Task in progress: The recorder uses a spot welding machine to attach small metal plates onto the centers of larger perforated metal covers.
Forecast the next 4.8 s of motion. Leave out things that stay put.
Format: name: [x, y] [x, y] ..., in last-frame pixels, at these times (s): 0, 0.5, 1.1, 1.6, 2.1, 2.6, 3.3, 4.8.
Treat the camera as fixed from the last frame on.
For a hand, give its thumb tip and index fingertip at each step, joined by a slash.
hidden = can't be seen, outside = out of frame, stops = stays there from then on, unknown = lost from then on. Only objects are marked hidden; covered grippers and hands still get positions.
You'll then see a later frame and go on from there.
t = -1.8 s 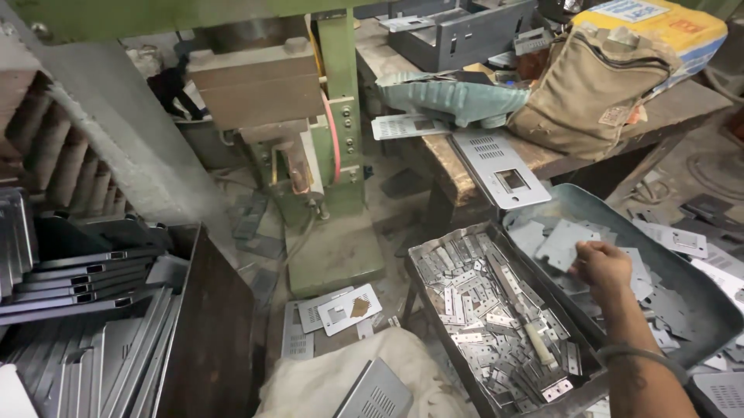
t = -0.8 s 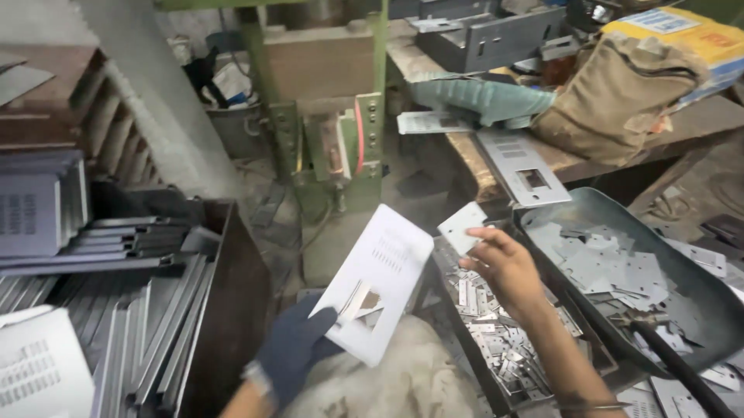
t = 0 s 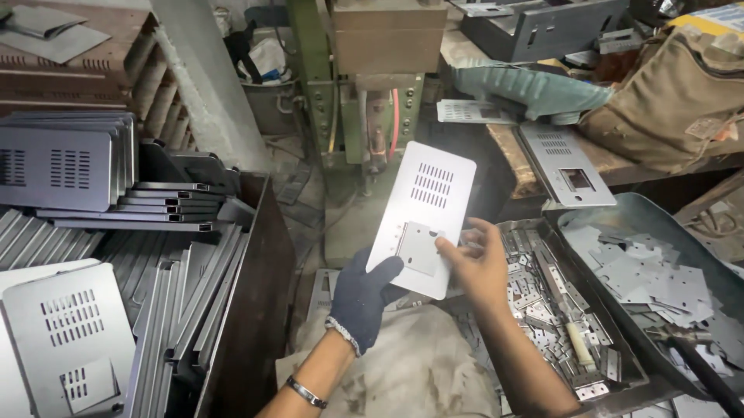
perforated metal cover with square cutout: [423, 218] [425, 216] [422, 217] [421, 217] [432, 198] [389, 127] [384, 141] [390, 116]
small notched metal plate: [420, 247] [419, 247] [415, 247] [415, 246] [427, 226] [393, 143] [390, 140] [393, 121]
left hand: [395, 261]/[396, 247] [392, 259]/[393, 245] [388, 260]/[391, 245] [386, 258]/[389, 245] [395, 235]/[398, 225] [368, 152]/[370, 145] [358, 153]/[359, 146] [353, 140]/[353, 135]
right hand: [442, 244]/[461, 227] [449, 237]/[451, 229] [445, 238]/[448, 229] [445, 237]/[447, 229] [460, 214]/[461, 207] [423, 127]/[430, 127] [415, 126]/[414, 131] [412, 107]/[416, 112]

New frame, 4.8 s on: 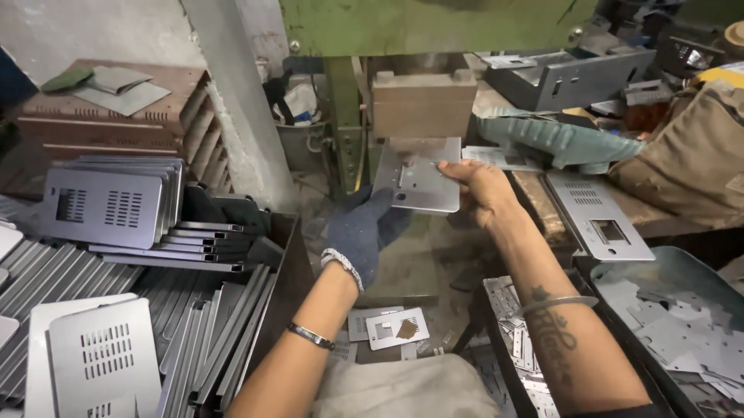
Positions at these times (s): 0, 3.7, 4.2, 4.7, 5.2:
perforated metal cover with square cutout: [107, 365] [90, 341] [132, 298] [316, 284] [347, 260]
left hand: [386, 194]/[386, 189] [11, 387]/[38, 325] [72, 314]/[104, 280] [280, 292]/[311, 267] [338, 293]/[355, 268]

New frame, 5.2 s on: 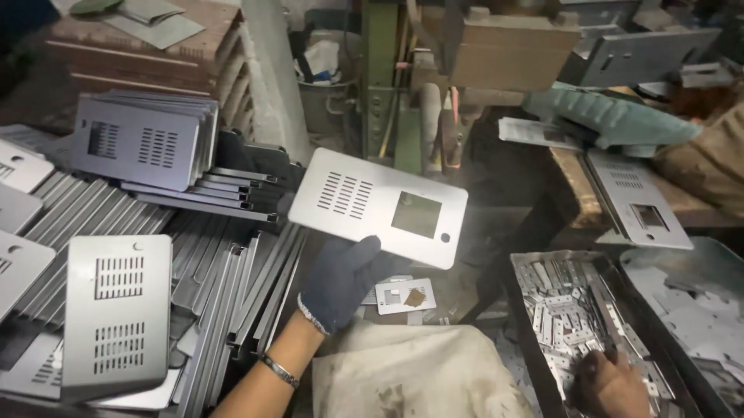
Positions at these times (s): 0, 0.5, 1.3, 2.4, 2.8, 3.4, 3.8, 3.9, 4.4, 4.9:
perforated metal cover with square cutout: [379, 208] [369, 211] [380, 217] [365, 210] [365, 206] [358, 204] [359, 203] [360, 202] [376, 198] [424, 132]
small metal hinge: hidden [591, 309] [413, 248] [396, 227] [398, 225] [393, 222] [392, 221] [393, 220] [412, 218] [465, 144]
left hand: [371, 238]/[388, 217] [366, 246]/[378, 226] [375, 252]/[388, 236] [353, 238]/[365, 214] [353, 239]/[366, 217] [348, 236]/[357, 211] [348, 237]/[358, 213] [347, 237]/[359, 214] [368, 233]/[379, 220] [418, 161]/[423, 152]
right hand: [581, 368]/[585, 360] [581, 315]/[597, 309] [417, 252]/[417, 239] [431, 244]/[435, 234] [425, 247]/[423, 238] [425, 242]/[421, 242] [426, 245]/[421, 243] [426, 244]/[421, 242] [449, 242]/[439, 238] [506, 163]/[501, 164]

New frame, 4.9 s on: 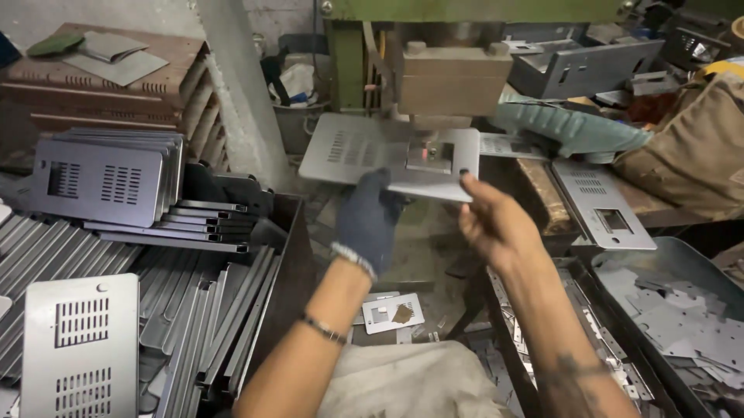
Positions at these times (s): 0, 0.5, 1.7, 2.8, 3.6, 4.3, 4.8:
perforated metal cover with square cutout: [389, 157] [388, 150] [402, 151] [395, 140] [377, 150] [356, 313] [381, 324]
small metal hinge: [429, 166] [424, 152] [439, 157] [433, 157] [406, 167] [343, 348] [367, 352]
small notched metal plate: hidden hidden hidden hidden hidden [684, 331] [701, 254]
left hand: [385, 185]/[390, 176] [382, 156]/[387, 155] [356, 152]/[358, 143] [361, 151]/[359, 139] [344, 149]/[345, 141] [340, 297]/[341, 286] unknown
right hand: [469, 181]/[466, 182] [462, 161]/[460, 164] [473, 173]/[468, 177] [467, 181]/[464, 178] [459, 168]/[451, 175] [656, 340]/[693, 322] [698, 270]/[707, 270]

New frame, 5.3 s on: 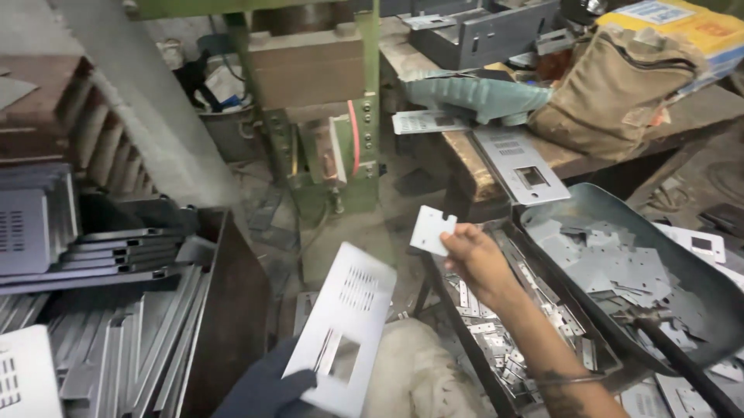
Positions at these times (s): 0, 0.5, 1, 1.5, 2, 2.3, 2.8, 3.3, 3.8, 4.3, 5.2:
perforated metal cover with square cutout: [342, 329] [373, 235] [365, 239] [364, 251] [361, 257] [360, 257] [359, 256] [362, 256] [370, 209] [327, 153] [328, 163]
small notched metal plate: [432, 230] [381, 262] [377, 266] [368, 277] [361, 285] [357, 286] [360, 285] [363, 284] [375, 236] [337, 164] [333, 161]
left hand: [313, 373]/[325, 329] [366, 305]/[361, 281] [350, 291]/[351, 263] [335, 298]/[340, 269] [327, 308]/[331, 275] [324, 307]/[330, 274] [325, 305]/[331, 273] [326, 304]/[333, 275] [334, 258]/[335, 231] [309, 182]/[314, 172] [302, 188]/[311, 184]
right hand: [446, 236]/[451, 234] [390, 267]/[398, 242] [387, 272]/[394, 249] [387, 259]/[395, 240] [384, 268]/[394, 253] [382, 269]/[393, 251] [384, 268]/[393, 252] [387, 268]/[395, 251] [400, 220]/[405, 204] [357, 145]/[364, 139] [358, 154]/[362, 157]

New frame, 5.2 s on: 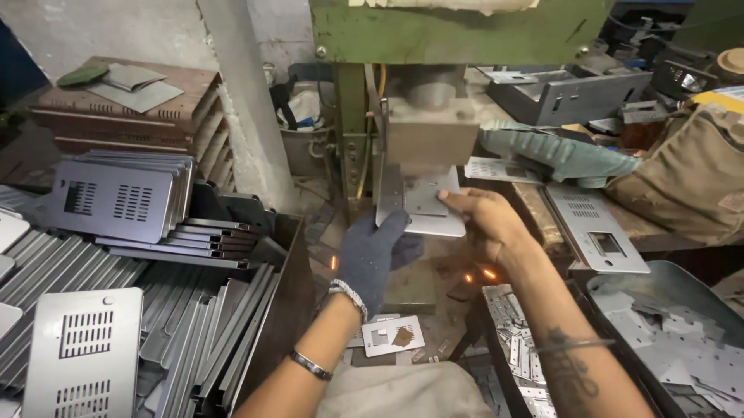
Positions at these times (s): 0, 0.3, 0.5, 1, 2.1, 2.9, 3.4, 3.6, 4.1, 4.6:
perforated metal cover with square cutout: [421, 197] [419, 186] [420, 187] [418, 193] [421, 189] [438, 200] [440, 242] [439, 241] [438, 247] [434, 249]
small notched metal plate: [425, 196] [425, 198] [426, 198] [423, 190] [425, 187] [436, 223] [431, 270] [430, 273] [430, 279] [425, 282]
left hand: [400, 215]/[405, 213] [397, 215]/[405, 211] [399, 221]/[404, 213] [397, 203]/[401, 198] [400, 195]/[404, 192] [405, 245]/[409, 232] [396, 294]/[400, 279] [396, 298]/[399, 282] [395, 303]/[395, 277] [391, 305]/[393, 280]
right hand: [446, 194]/[448, 197] [445, 199]/[443, 196] [445, 199]/[445, 194] [442, 186]/[444, 186] [445, 181]/[449, 180] [456, 226]/[459, 221] [450, 288]/[455, 275] [447, 291]/[454, 276] [447, 298]/[455, 283] [444, 302]/[451, 287]

